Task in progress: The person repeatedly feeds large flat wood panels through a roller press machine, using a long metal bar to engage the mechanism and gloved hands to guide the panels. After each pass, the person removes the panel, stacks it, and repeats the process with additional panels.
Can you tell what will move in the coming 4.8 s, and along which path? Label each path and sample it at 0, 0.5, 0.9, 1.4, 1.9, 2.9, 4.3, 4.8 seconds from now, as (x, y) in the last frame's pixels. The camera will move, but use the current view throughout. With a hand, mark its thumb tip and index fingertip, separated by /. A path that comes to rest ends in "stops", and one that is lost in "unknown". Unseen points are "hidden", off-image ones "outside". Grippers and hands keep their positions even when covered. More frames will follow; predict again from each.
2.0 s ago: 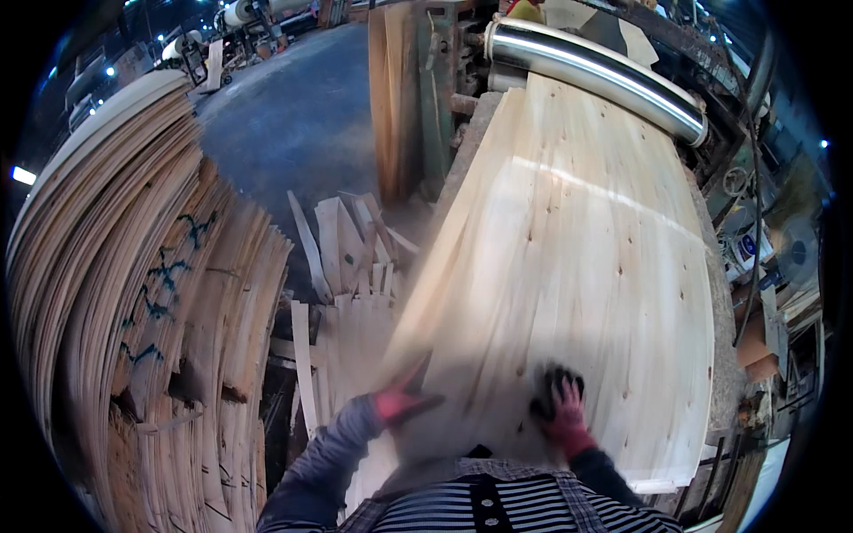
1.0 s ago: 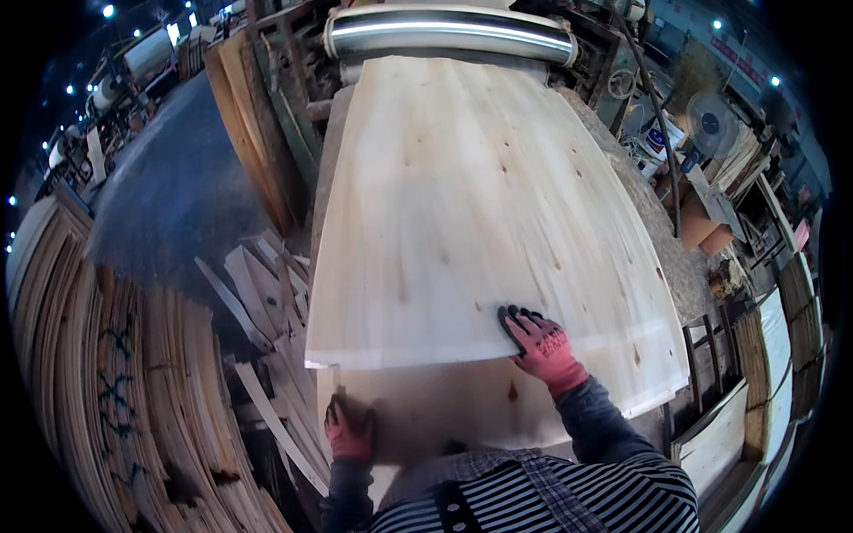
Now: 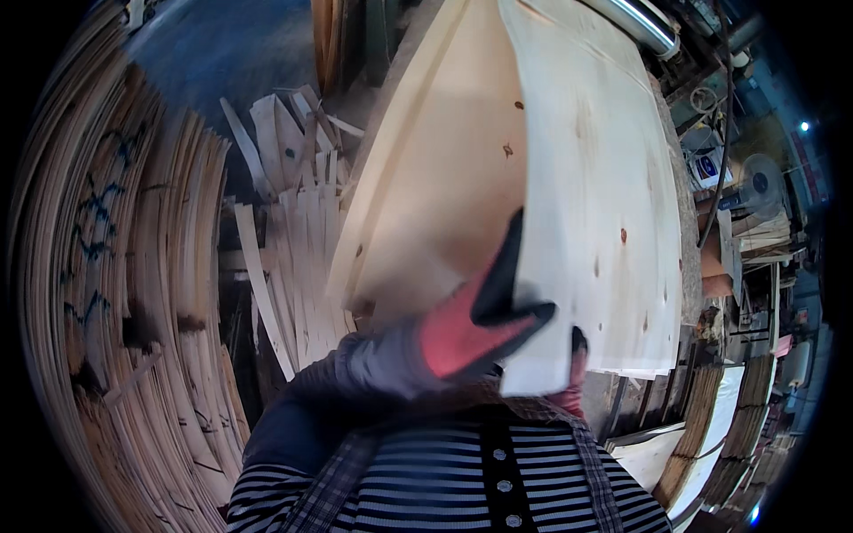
pale wood veneer sheet: (586, 200) (604, 109) (607, 42) (650, 12) (650, 12) hidden hidden hidden
pale wood veneer sheet: (446, 173) (446, 173) (446, 173) (612, 143) (621, 171) (624, 153) (608, 44) hidden
pale wood veneer sheet: hidden hidden hidden hidden hidden hidden (586, 173) (632, 159)
left hand: (536, 324)/(519, 219) (389, 282)/(382, 257) (383, 267)/(341, 238) (365, 230)/(351, 202) (376, 198)/(402, 166) (449, 207)/(454, 203) (463, 281)/(457, 234) (324, 260)/(306, 223)
right hand: (536, 383)/(570, 350) (596, 323)/(615, 284) (565, 161)/(573, 136) (515, 306)/(529, 268) (514, 361)/(542, 328) (508, 372)/(535, 333) (528, 369)/(556, 324) (571, 386)/(587, 352)

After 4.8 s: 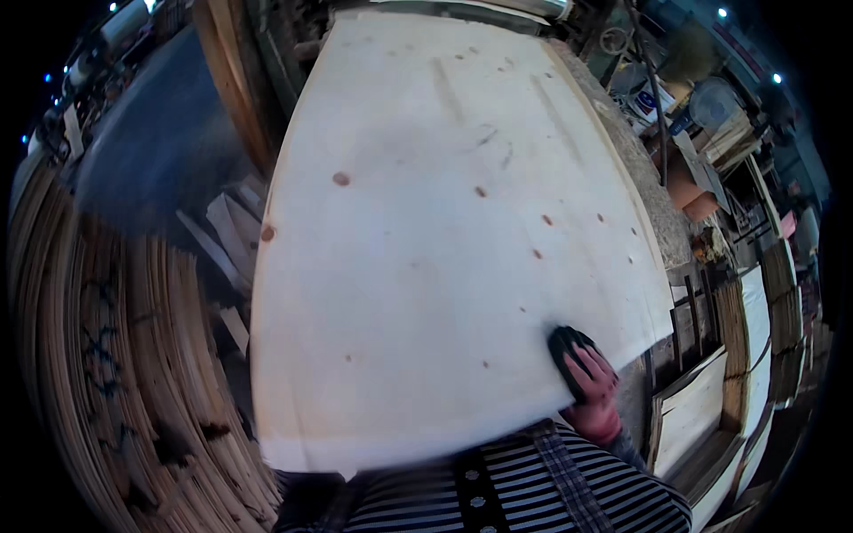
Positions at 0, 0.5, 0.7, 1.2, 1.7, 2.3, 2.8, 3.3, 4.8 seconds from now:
pale wood veneer sheet: (446, 213) (477, 67) (470, 39) (470, 39) hidden hidden hidden hidden hidden
tan wood veneer sheet: (341, 239) (341, 239) (494, 182) (424, 227) (421, 185) (476, 50) (445, 25) hidden hidden
pale wood veneer sheet: hidden hidden hidden hidden hidden (472, 225) (472, 191) (446, 211) outside
left hand: (298, 348)/(275, 319) (327, 332)/(310, 321) (330, 331)/(315, 315) (397, 346)/(400, 305) (326, 340)/(323, 319) (362, 342)/(328, 318) (358, 302)/(360, 286) (312, 349)/(308, 324) (334, 338)/(347, 311)
right hand: (558, 392)/(562, 357) (481, 166)/(483, 136) (454, 171)/(466, 139) (514, 387)/(541, 343) (560, 334)/(563, 298) (486, 163)/(502, 138) (513, 376)/(530, 332) (566, 368)/(573, 333) (562, 367)/(580, 327)

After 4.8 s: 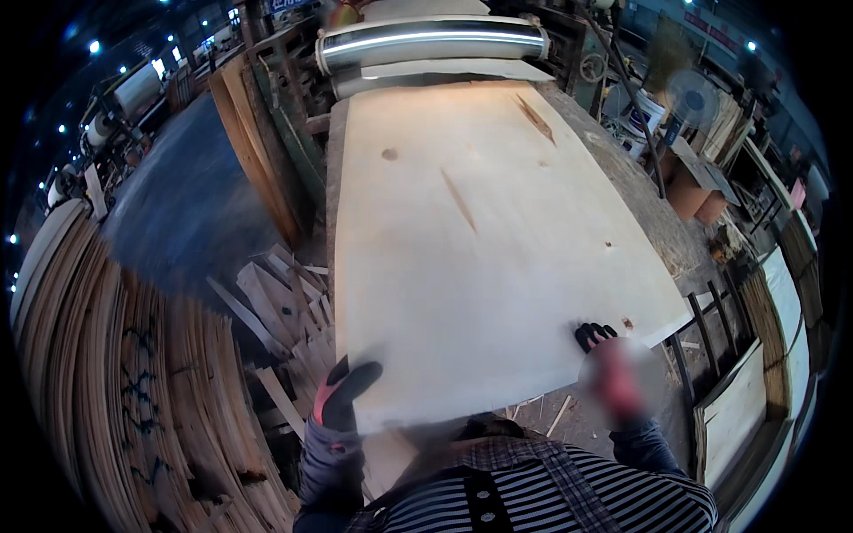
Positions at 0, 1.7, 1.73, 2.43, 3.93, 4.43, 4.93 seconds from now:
pale wood veneer sheet: (480, 240) (412, 103) (412, 103) hidden hidden hidden hidden
pale veneer sheet with knot hole: hidden (492, 248) (502, 253) (465, 195) (474, 193) (462, 190) (462, 190)
long dark metal bar: (640, 113) (640, 113) (640, 113) (640, 113) (640, 113) (640, 113) (665, 107)
left hand: (364, 372)/(374, 350) (455, 407)/(454, 340) (447, 421)/(447, 352) (341, 341)/(342, 326) (440, 349)/(416, 333) (632, 209)/(619, 193) (645, 198)/(636, 192)
right hand: (579, 383)/(589, 342) (587, 375)/(597, 343) (597, 374)/(605, 345) (540, 336)/(533, 303) (700, 446)/(713, 433) (734, 352)/(737, 343) (728, 255)/(726, 249)

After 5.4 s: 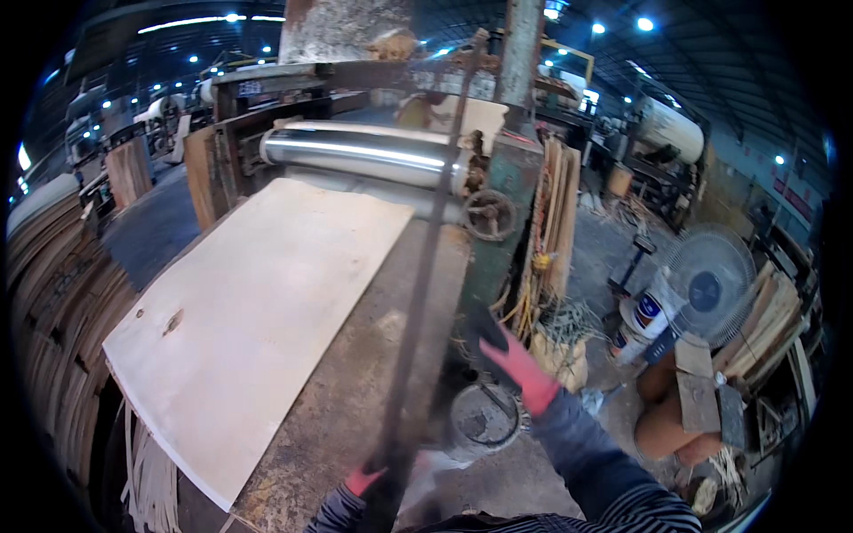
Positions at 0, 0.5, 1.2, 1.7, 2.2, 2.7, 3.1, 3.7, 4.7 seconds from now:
long dark metal bar: (429, 253) (374, 214) (373, 167) (393, 152) (421, 179) (437, 184) (437, 187) (436, 191) (430, 180)
left hand: (398, 471)/(393, 448) (370, 506)/(366, 498) (370, 464)/(365, 466) (388, 426)/(383, 429) (426, 353)/(420, 352) (457, 345)/(460, 346) (469, 344)/(462, 342) (469, 376)/(459, 351) (433, 381)/(432, 369)
right hand: (485, 341)/(487, 316) (365, 225)/(361, 232) (376, 237)/(371, 232) (389, 163)/(379, 160) (418, 131)/(414, 135) (439, 120)/(430, 126) (433, 127)/(433, 127) (426, 135)/(435, 135) (415, 161)/(424, 160)

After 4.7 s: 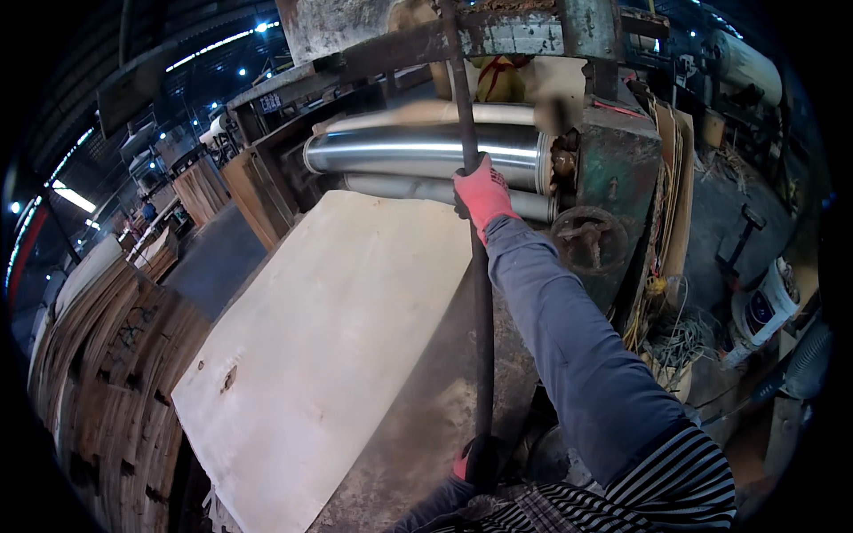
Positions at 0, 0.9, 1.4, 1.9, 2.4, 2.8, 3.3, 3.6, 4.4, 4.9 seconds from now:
long dark metal bar: (477, 220) (481, 231) (479, 236) (479, 239) (475, 240) (475, 239) (470, 244) (458, 243) (466, 231) (427, 212)
left hand: (497, 463)/(498, 447) (501, 452)/(505, 448) (488, 444)/(496, 442) (497, 448)/(498, 442) (497, 459)/(493, 444) (499, 458)/(494, 442) (494, 459)/(491, 441) (485, 464)/(477, 447) (477, 490)/(487, 485) (438, 511)/(457, 510)
right hand: (456, 177)/(472, 168) (457, 175)/(484, 156) (459, 174)/(480, 159) (460, 173)/(481, 160) (454, 174)/(476, 163) (455, 174)/(475, 166) (452, 174)/(471, 164) (443, 172)/(466, 162) (446, 145)/(443, 150) (412, 195)/(413, 195)

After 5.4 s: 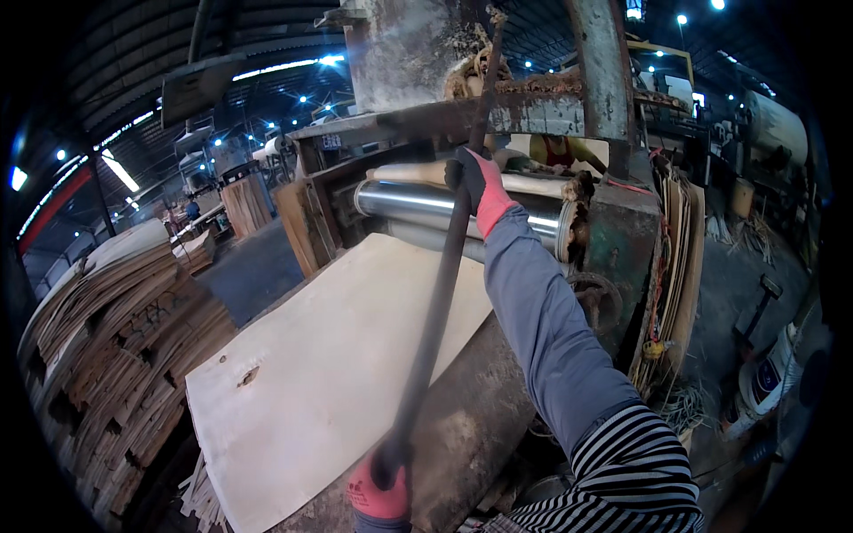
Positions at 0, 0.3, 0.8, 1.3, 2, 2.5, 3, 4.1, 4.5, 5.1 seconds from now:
long dark metal bar: (458, 227) (436, 218) (398, 257) (368, 282) (399, 325) (418, 359) (507, 345) (479, 424) hidden hidden
left hand: (399, 462)/(384, 451) (388, 455)/(363, 438) (352, 480)/(329, 467) (324, 506)/(309, 499) outside outside outside outside unknown
right hand: (459, 149)/(459, 154) (443, 149)/(439, 156) (404, 195)/(403, 201) (361, 256)/(369, 257) (383, 308)/(393, 307) (380, 400)/(382, 389) (473, 371)/(478, 357) (480, 400)/(494, 375) outside unknown

